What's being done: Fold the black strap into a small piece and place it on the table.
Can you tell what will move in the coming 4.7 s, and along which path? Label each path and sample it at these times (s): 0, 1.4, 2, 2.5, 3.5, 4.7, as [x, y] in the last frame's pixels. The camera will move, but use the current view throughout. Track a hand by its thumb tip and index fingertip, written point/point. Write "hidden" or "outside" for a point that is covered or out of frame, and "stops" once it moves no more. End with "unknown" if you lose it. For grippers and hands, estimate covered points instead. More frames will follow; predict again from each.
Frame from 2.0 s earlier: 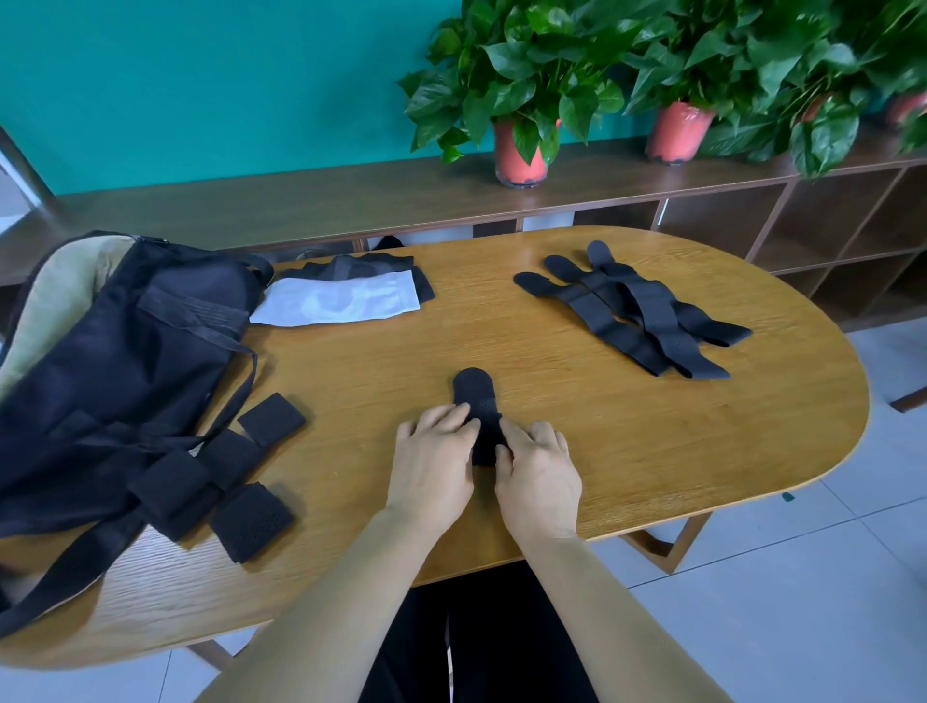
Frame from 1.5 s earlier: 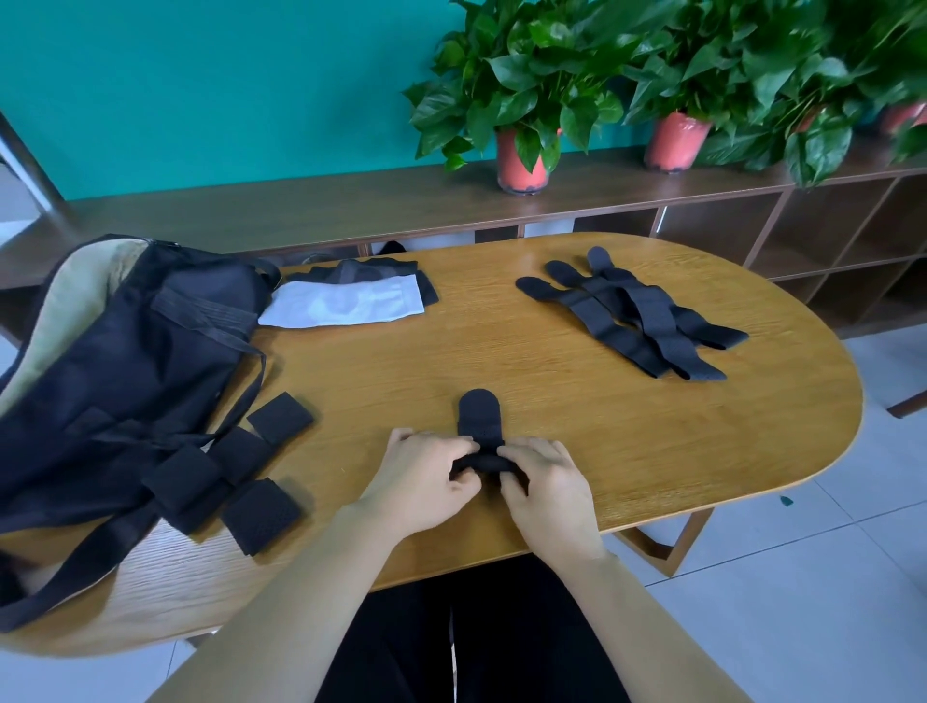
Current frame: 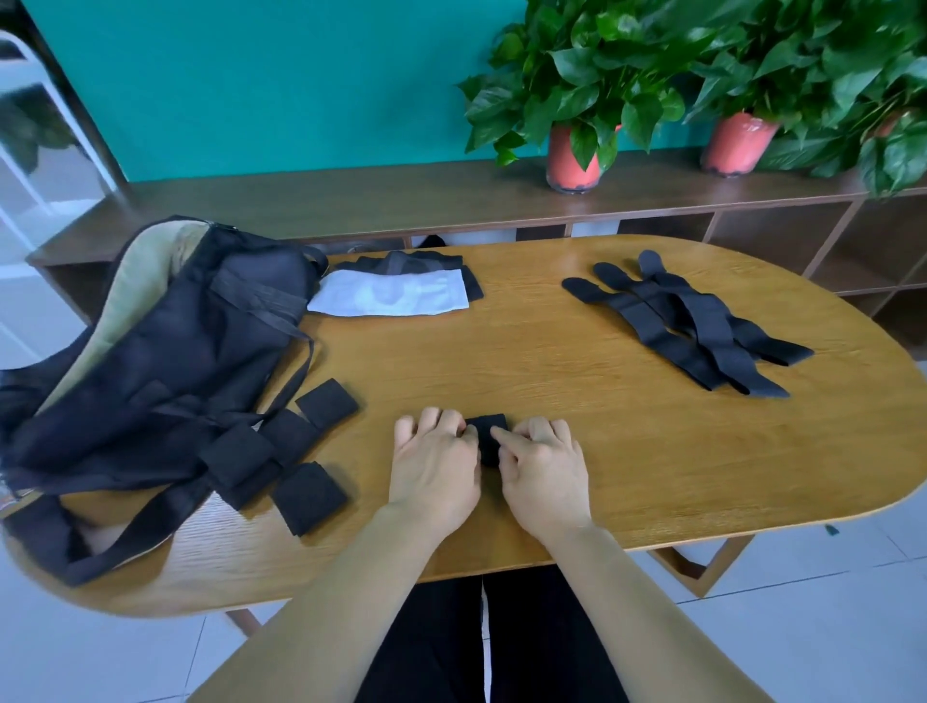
black elastic strap: [488, 439] [341, 462] stops
black elastic strap: [643, 325] [643, 325] [643, 325] [625, 335] [572, 402] [526, 428]
left hand: [477, 437]/[476, 423] [470, 434]/[499, 401] [678, 400]/[709, 350] [673, 407]/[681, 379] [577, 454]/[580, 446] [495, 496]/[521, 474]
right hand: [506, 453]/[495, 436] [555, 408]/[542, 390] [729, 392]/[734, 365] [718, 411]/[710, 394] [603, 454]/[577, 441] [552, 403]/[514, 357]

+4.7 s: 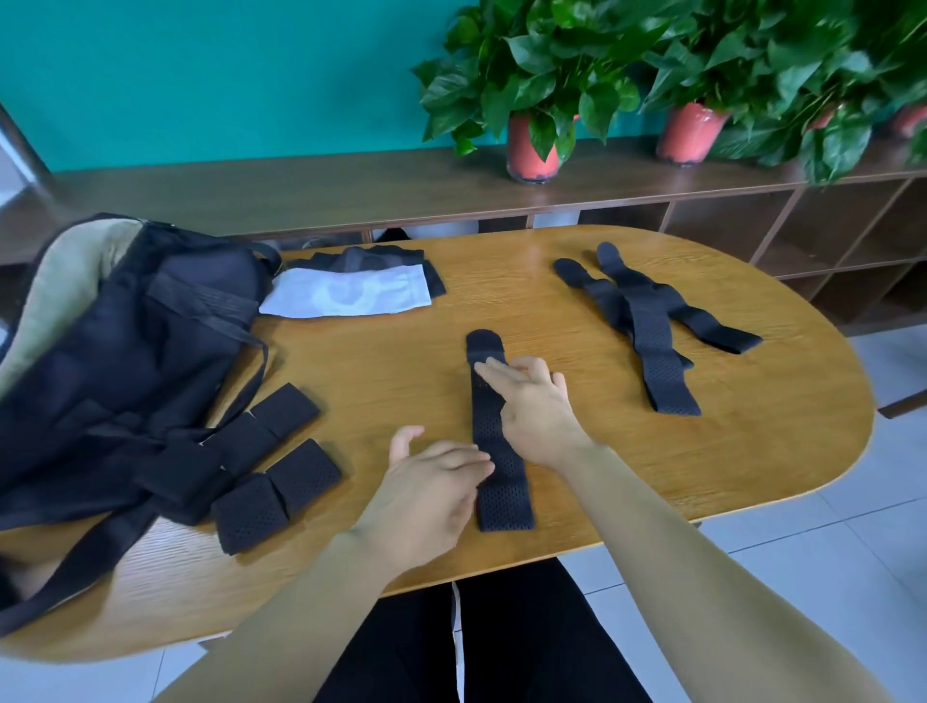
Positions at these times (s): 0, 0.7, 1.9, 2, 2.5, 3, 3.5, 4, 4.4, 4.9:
black elastic strap: [494, 428] [491, 419] [493, 405] [493, 404] [486, 416] [480, 407] [477, 406] [487, 431] [484, 422] [476, 418]
left hand: [465, 500]/[490, 476] [487, 484]/[487, 471] [484, 468]/[485, 453] [481, 467]/[489, 453] [478, 474]/[502, 446] [471, 445]/[460, 405] [461, 467]/[472, 441] [470, 468]/[485, 445] [471, 437]/[462, 407] [473, 434]/[454, 400]
right hand: [518, 402]/[479, 357] [524, 520]/[510, 444] [514, 447]/[522, 459] [510, 449]/[525, 457] [516, 476]/[509, 452] [499, 451]/[510, 447] [499, 452]/[503, 429] [513, 491]/[501, 464] [505, 457]/[508, 428] [498, 459]/[507, 428]

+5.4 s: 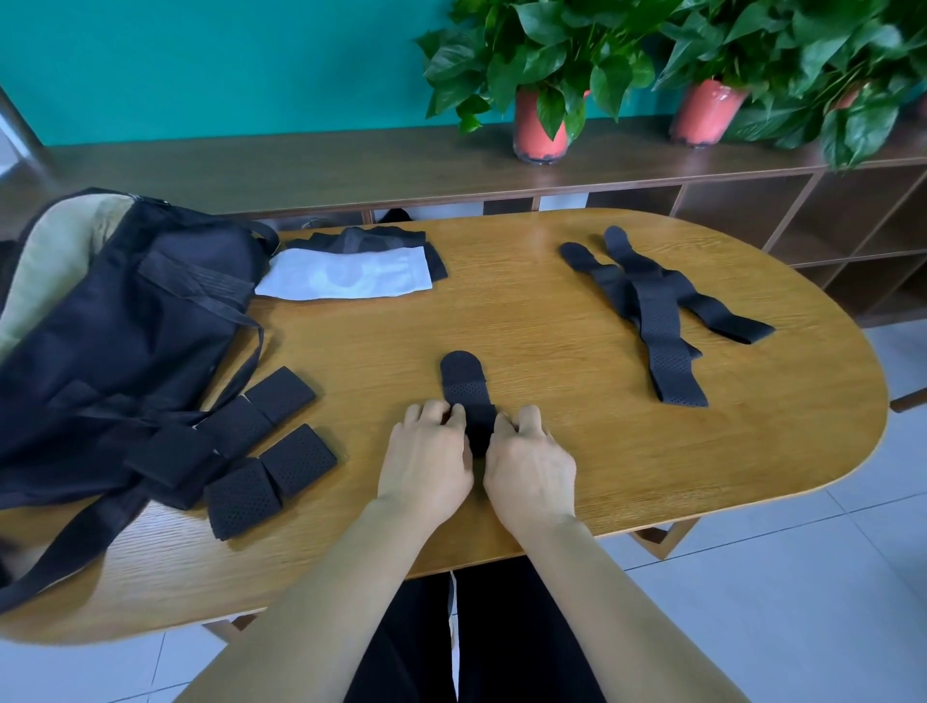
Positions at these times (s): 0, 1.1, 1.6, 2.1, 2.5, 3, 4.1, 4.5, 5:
black elastic strap: [469, 406] [474, 409] [472, 408] [473, 410] [433, 406] [253, 391] [230, 421] stops
left hand: [462, 432]/[457, 392] [447, 414]/[434, 443] [449, 406]/[438, 433] [448, 419]/[450, 407] [399, 432]/[407, 451] [196, 414]/[215, 401] [307, 426]/[324, 401] [487, 420]/[490, 379] [578, 396]/[588, 363]
right hand: [502, 461]/[503, 453] [492, 407]/[495, 412] [487, 392]/[500, 400] [490, 405]/[491, 410] [452, 412]/[436, 400] [280, 386]/[259, 396] [377, 364]/[360, 350] [549, 368]/[535, 345] [636, 420]/[638, 400]

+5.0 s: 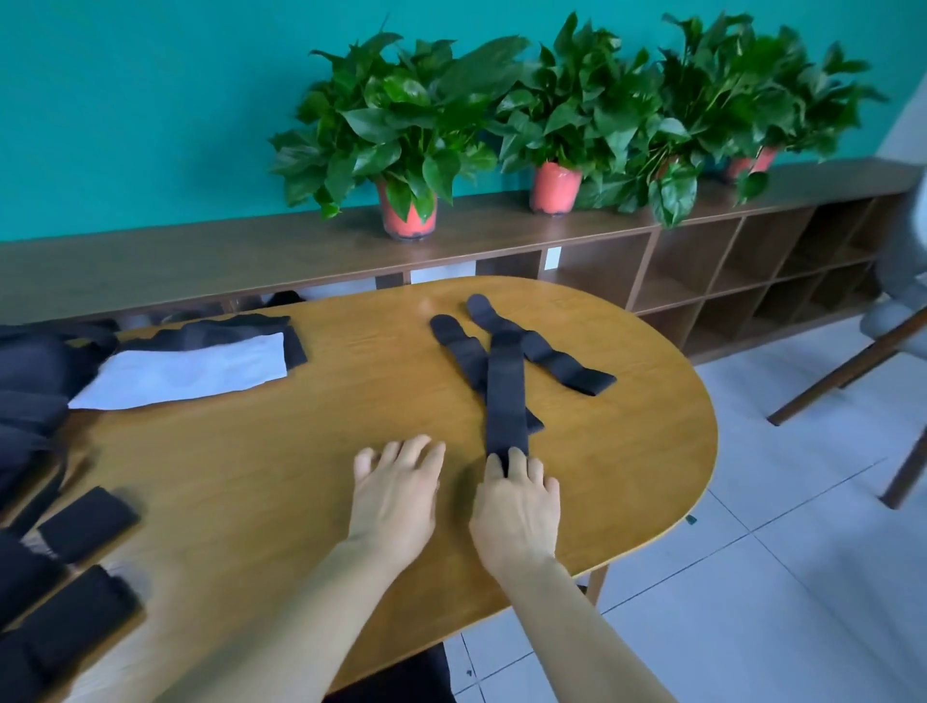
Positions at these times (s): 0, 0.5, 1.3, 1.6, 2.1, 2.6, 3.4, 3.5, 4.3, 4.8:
black elastic strap: [505, 401] [488, 426] [377, 486] [376, 482] [376, 479] [350, 491] [337, 508] [336, 508] [340, 484] [334, 488]
black elastic strap: [472, 364] [472, 364] [484, 390] stops
left hand: [428, 476]/[437, 439] [475, 488]/[487, 449] [355, 593]/[346, 584] [365, 564]/[372, 539] [358, 564]/[375, 541] [324, 581]/[340, 557] [318, 644]/[323, 584] [313, 628]/[322, 581] [317, 569]/[325, 539] [320, 584]/[327, 537]
right hand: [489, 492]/[494, 469] [508, 460]/[498, 430] [501, 476]/[494, 448] [429, 496]/[415, 475] [376, 490]/[366, 446] [357, 469]/[332, 428] [330, 656]/[344, 574] [344, 636]/[345, 567] [363, 553]/[377, 532] [363, 548]/[374, 520]

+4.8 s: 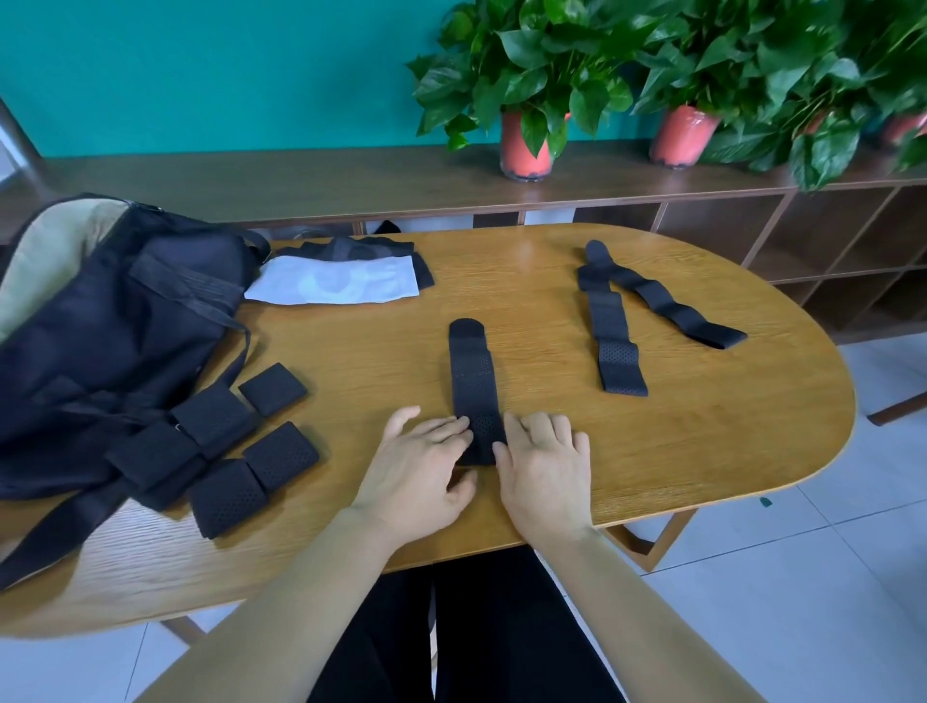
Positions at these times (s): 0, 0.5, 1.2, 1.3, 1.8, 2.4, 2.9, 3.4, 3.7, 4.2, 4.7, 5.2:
black elastic strap: [474, 394] [471, 400] [470, 385] [470, 386] [469, 390] [455, 396] [450, 394] [447, 393] [445, 405] [442, 401] [433, 396] [429, 400]
left hand: [473, 466]/[469, 433] [460, 428]/[469, 410] [452, 413]/[451, 384] [452, 413]/[453, 387] [460, 432]/[469, 394] [437, 423]/[437, 419] [440, 406]/[432, 365] [439, 415]/[439, 383] [438, 447]/[444, 398] [420, 411]/[418, 437] [417, 402]/[410, 393] [414, 405]/[417, 376]
right hand: [505, 445]/[512, 425] [494, 467]/[491, 428] [489, 431]/[497, 412] [489, 432]/[496, 411] [493, 444]/[487, 432] [480, 416]/[486, 425] [477, 411]/[479, 423] [478, 421]/[482, 422] [481, 444]/[463, 406] [470, 412]/[461, 396] [456, 391]/[458, 380] [446, 401]/[445, 391]

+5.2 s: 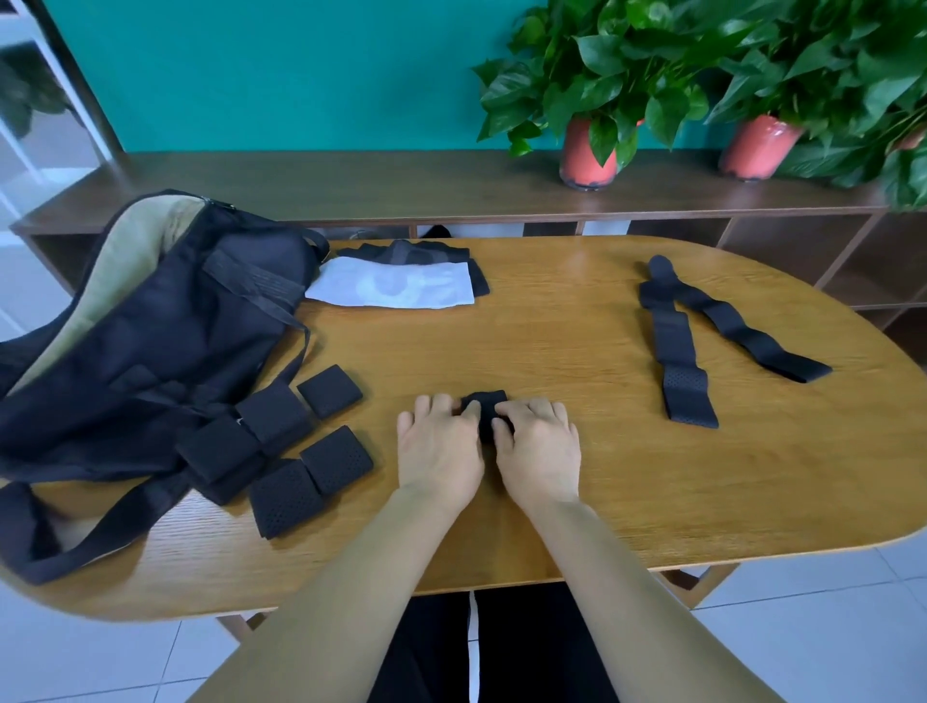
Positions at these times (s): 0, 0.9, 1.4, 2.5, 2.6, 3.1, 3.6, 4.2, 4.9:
black elastic strap: [485, 415] [328, 363] [321, 382] stops
black elastic strap: [674, 346] [674, 346] [674, 346] [668, 353] [650, 356] [583, 384] [564, 399] [549, 394] [520, 427]
left hand: [471, 418]/[473, 388] [316, 387]/[322, 353] [297, 404]/[308, 373] [619, 418]/[618, 379] [625, 420]/[626, 383] [571, 434]/[579, 407] [539, 462]/[554, 458] [512, 479]/[543, 476] [489, 539]/[520, 482]
right hand: [502, 417]/[500, 405] [364, 364]/[350, 344] [355, 378]/[334, 361] [685, 406]/[671, 393] [672, 411]/[654, 398] [596, 440]/[577, 424] [590, 455]/[570, 449] [563, 391]/[545, 376] [551, 420]/[524, 383]

